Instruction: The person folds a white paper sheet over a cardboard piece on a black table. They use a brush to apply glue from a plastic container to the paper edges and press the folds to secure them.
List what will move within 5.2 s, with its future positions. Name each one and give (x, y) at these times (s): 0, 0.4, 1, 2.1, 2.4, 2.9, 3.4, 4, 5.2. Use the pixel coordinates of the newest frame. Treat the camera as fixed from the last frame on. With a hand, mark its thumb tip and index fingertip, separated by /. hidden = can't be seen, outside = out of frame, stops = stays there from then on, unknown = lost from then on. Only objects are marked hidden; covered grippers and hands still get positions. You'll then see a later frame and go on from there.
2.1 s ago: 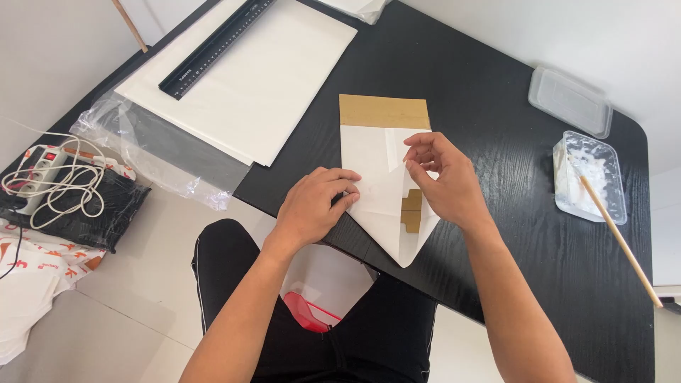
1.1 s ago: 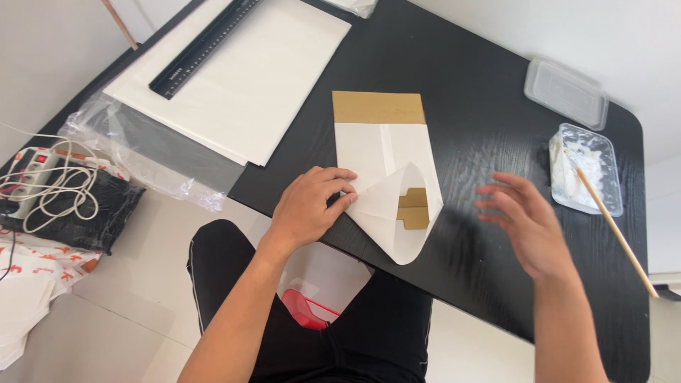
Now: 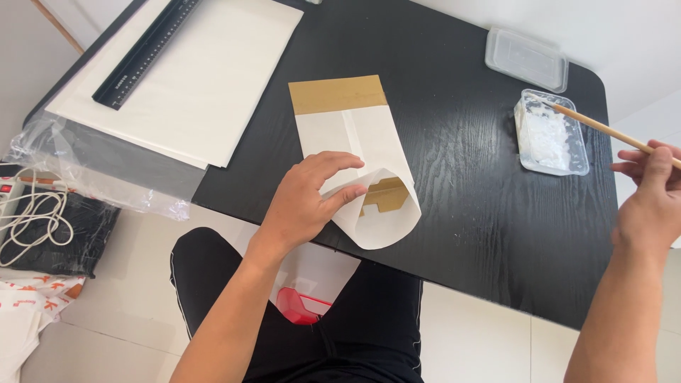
wooden-handled glue brush: (615, 134) (613, 134) (561, 181) (514, 184) (505, 187) (497, 191) (505, 169) (514, 174) (527, 177)
left hand: (364, 186)/(362, 167) (380, 187)/(375, 166) (383, 189)/(377, 168) (382, 173)/(380, 170) (383, 174)/(377, 172) (382, 174)/(378, 171) (391, 185)/(379, 168) (379, 174)/(381, 174) (385, 191)/(379, 157)
right hand: (668, 153)/(650, 146) outside/(663, 168) (658, 219)/(635, 207) (583, 188)/(588, 183) (564, 186)/(568, 181) (544, 188)/(549, 185) (595, 179)/(591, 173) (609, 188)/(600, 181) (627, 196)/(618, 187)

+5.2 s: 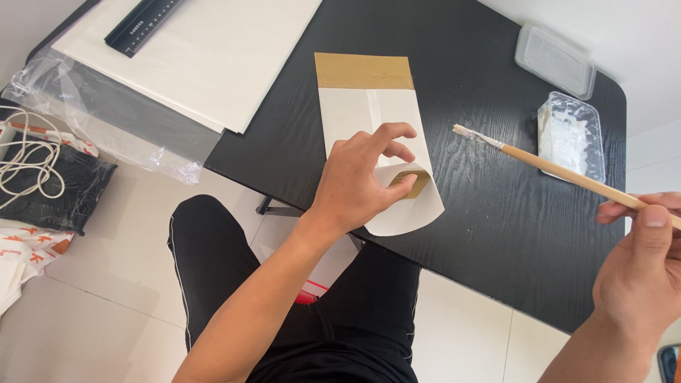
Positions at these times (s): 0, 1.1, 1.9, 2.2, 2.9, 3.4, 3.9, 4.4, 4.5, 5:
wooden-handled glue brush: (570, 178) (619, 190) (601, 201) stops
left hand: (411, 178)/(411, 141) (411, 171)/(427, 131) (261, 213)/(265, 193) (274, 207)/(278, 198) (299, 227)/(314, 245) (298, 212)/(306, 218) (312, 201)/(323, 195) (333, 160)/(346, 158) (334, 163)/(344, 162) (347, 158)/(357, 160)
right hand: (658, 210)/(648, 200) (617, 198)/(626, 188) (559, 263)/(571, 252) (546, 270)/(559, 258) (486, 226)/(487, 214) (450, 226)/(447, 222) (458, 174)/(446, 161) (411, 171)/(413, 139) (417, 172)/(427, 145) (384, 212)/(371, 208)

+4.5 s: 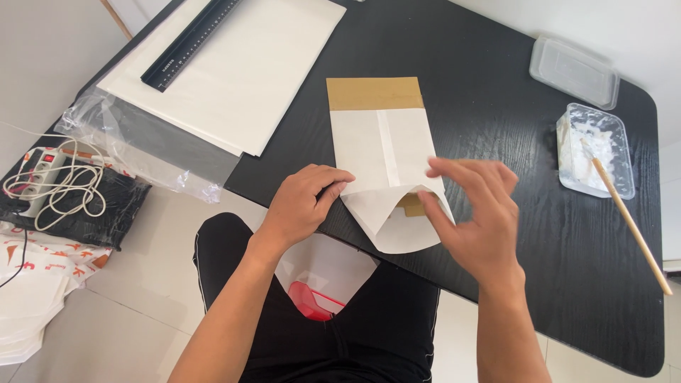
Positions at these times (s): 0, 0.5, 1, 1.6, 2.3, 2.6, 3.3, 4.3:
left hand: (343, 181)/(353, 180) (355, 176)/(366, 177) (357, 177)/(365, 183) (358, 178)/(347, 202) (352, 184)/(349, 188) (352, 184)/(348, 187) (350, 180)/(348, 184) (350, 182)/(354, 178)
right hand: (422, 189)/(430, 162) (394, 227)/(382, 224) (381, 227)/(374, 226) (385, 229)/(377, 222) (415, 224)/(397, 182) (473, 207)/(453, 177) (447, 243)/(415, 224) (334, 239)/(343, 206)

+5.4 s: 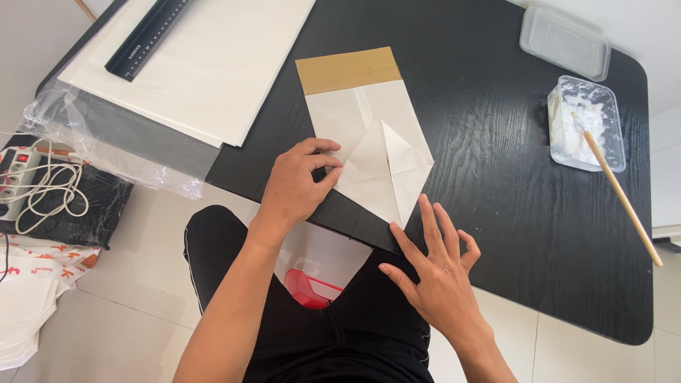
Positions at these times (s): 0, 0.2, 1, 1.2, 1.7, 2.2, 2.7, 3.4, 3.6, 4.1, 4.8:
white paper sleeve wrapped around brown cardboard: (368, 138) (368, 139) (369, 139) (370, 139) (378, 151) (377, 151) (376, 152) (376, 151) (375, 150) (374, 150) (370, 148)
right hand: (383, 265)/(390, 227) (386, 269)/(394, 230) (412, 244)/(404, 224) (432, 209)/(422, 203) (425, 178)/(422, 173) (412, 162)/(410, 167) (396, 143)/(394, 146) (386, 140)/(382, 122) (387, 146)/(382, 134) (389, 140)/(378, 112) (392, 132)/(378, 106)

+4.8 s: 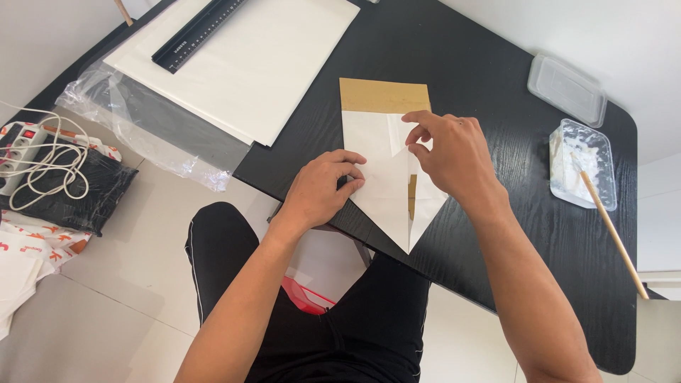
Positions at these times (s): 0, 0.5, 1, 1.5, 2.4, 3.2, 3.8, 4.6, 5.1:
left hand: (359, 182)/(362, 183) (362, 185)/(363, 184) (362, 186)/(364, 184) (362, 185)/(362, 186) (369, 169)/(368, 170) (366, 167)/(363, 179) (369, 161)/(354, 188) (364, 174)/(362, 173) (360, 175)/(362, 175)
right hand: (415, 149)/(405, 124) (414, 147)/(403, 118) (413, 147)/(403, 115) (415, 145)/(409, 110) (434, 180)/(431, 173) (392, 205)/(400, 170) (385, 198)/(416, 154) (383, 161)/(378, 151) (373, 169)/(371, 168)

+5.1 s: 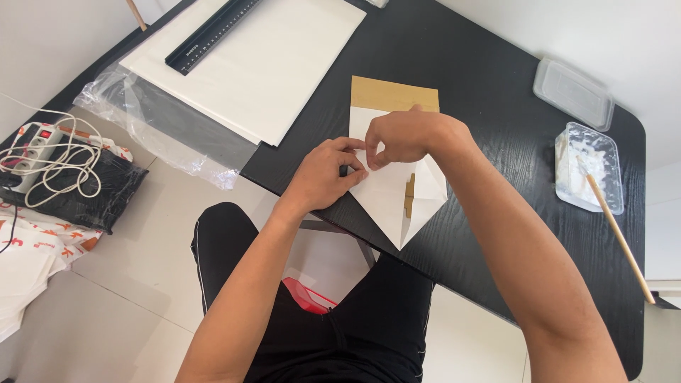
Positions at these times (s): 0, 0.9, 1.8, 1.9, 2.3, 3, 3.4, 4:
right hand: (376, 169)/(374, 168) (390, 154)/(390, 147) (412, 134)/(411, 130) (409, 142)/(408, 136) (406, 145)/(406, 141) (421, 144)/(417, 145) (416, 146)/(410, 144) (410, 140)/(406, 141)

